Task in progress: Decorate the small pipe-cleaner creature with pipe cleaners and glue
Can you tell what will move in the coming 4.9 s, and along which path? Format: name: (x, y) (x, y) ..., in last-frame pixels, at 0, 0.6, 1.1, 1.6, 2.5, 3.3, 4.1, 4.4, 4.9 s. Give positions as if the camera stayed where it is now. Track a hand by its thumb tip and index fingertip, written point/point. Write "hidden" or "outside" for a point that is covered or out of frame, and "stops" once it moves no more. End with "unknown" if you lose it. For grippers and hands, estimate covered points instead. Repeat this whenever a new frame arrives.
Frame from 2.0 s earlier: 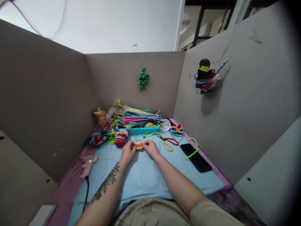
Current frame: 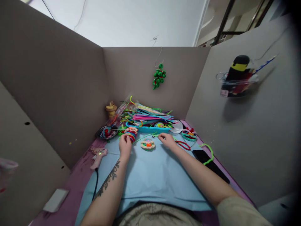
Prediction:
long black pipe cleaner: hidden hidden hidden hidden (146, 146) (125, 153) (130, 160) stops
left hand: (129, 137)/(130, 136) (113, 134)/(108, 131) (142, 135)/(142, 133) (141, 137)/(141, 137) (146, 147)/(148, 145) (151, 148)/(152, 147) (154, 149)/(154, 152) (153, 148)/(154, 150) (152, 148)/(154, 148)
right hand: (160, 137)/(158, 138) (167, 139)/(165, 140) (162, 121)/(159, 121) (145, 113)/(144, 113) (161, 141)/(161, 141) (155, 148)/(153, 148) (157, 143)/(158, 145) (158, 143)/(157, 144) (159, 146)/(155, 144)

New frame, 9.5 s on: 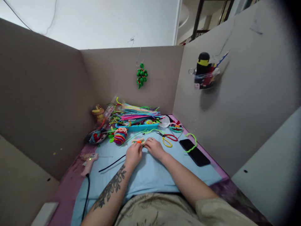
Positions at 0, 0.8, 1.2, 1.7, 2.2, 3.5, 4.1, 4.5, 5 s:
right hand: (146, 146)/(144, 147) (146, 142)/(144, 140) (144, 146)/(142, 144) (145, 146)/(143, 147) (146, 144)/(143, 141) (146, 145)/(144, 145) (144, 141)/(144, 143) (146, 145)/(143, 142) (145, 146)/(142, 145)

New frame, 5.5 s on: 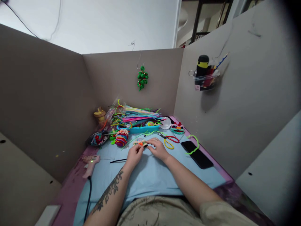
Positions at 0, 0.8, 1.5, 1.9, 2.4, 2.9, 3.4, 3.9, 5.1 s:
long black pipe cleaner: (121, 160) (125, 159) (124, 157) (125, 157) (125, 157) (125, 157) (119, 152) (116, 148) (116, 154)
red and yellow scissors: (167, 139) (167, 139) (167, 139) (167, 139) (167, 139) (167, 139) (167, 139) (166, 139) (159, 136)
left hand: (143, 148)/(143, 151) (145, 148)/(145, 152) (142, 148)/(142, 153) (144, 149)/(143, 153) (144, 147)/(143, 151) (145, 147)/(145, 145) (136, 145)/(137, 145) (131, 145)/(132, 145) (131, 143)/(132, 144)
right hand: (147, 146)/(144, 143) (147, 143)/(147, 146) (146, 147)/(144, 145) (146, 148)/(144, 147) (146, 147)/(145, 146) (147, 145)/(146, 144) (148, 145)/(147, 141) (166, 134)/(165, 134) (161, 135)/(158, 137)

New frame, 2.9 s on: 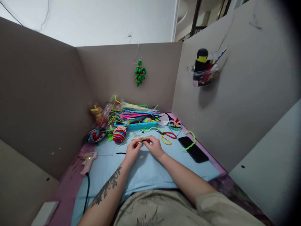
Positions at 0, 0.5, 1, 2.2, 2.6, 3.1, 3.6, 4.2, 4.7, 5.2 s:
long black pipe cleaner: (123, 153) (116, 148) (113, 145) (114, 151) (116, 151) (117, 151) (120, 152) (120, 152) (121, 152) (141, 148)
red and yellow scissors: (165, 135) (165, 135) (163, 135) (157, 132) (150, 138) (144, 148) (145, 148) (145, 147) (152, 139) (158, 138)
left hand: (142, 143)/(142, 142) (134, 141)/(135, 141) (129, 141)/(130, 142) (129, 140)/(130, 141) (130, 140)/(131, 141) (130, 140)/(131, 142) (137, 143)/(137, 146) (136, 143)/(136, 146) (140, 146)/(140, 147) (116, 126)/(116, 126)
right hand: (145, 142)/(144, 141) (145, 141)/(145, 138) (164, 130)/(163, 131) (158, 131)/(155, 134) (150, 141)/(148, 139) (139, 151)/(145, 149) (140, 148)/(145, 148) (140, 149)/(145, 148) (148, 140)/(152, 140) (159, 140)/(159, 139)

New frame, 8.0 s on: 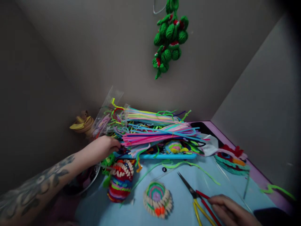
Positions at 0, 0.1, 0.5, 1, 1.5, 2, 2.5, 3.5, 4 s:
small black pipe-cleaner coil: (120, 149) (121, 153) outside hidden outside outside outside outside outside
left hand: (120, 151)/(122, 152) (121, 154)/(123, 152) outside unknown

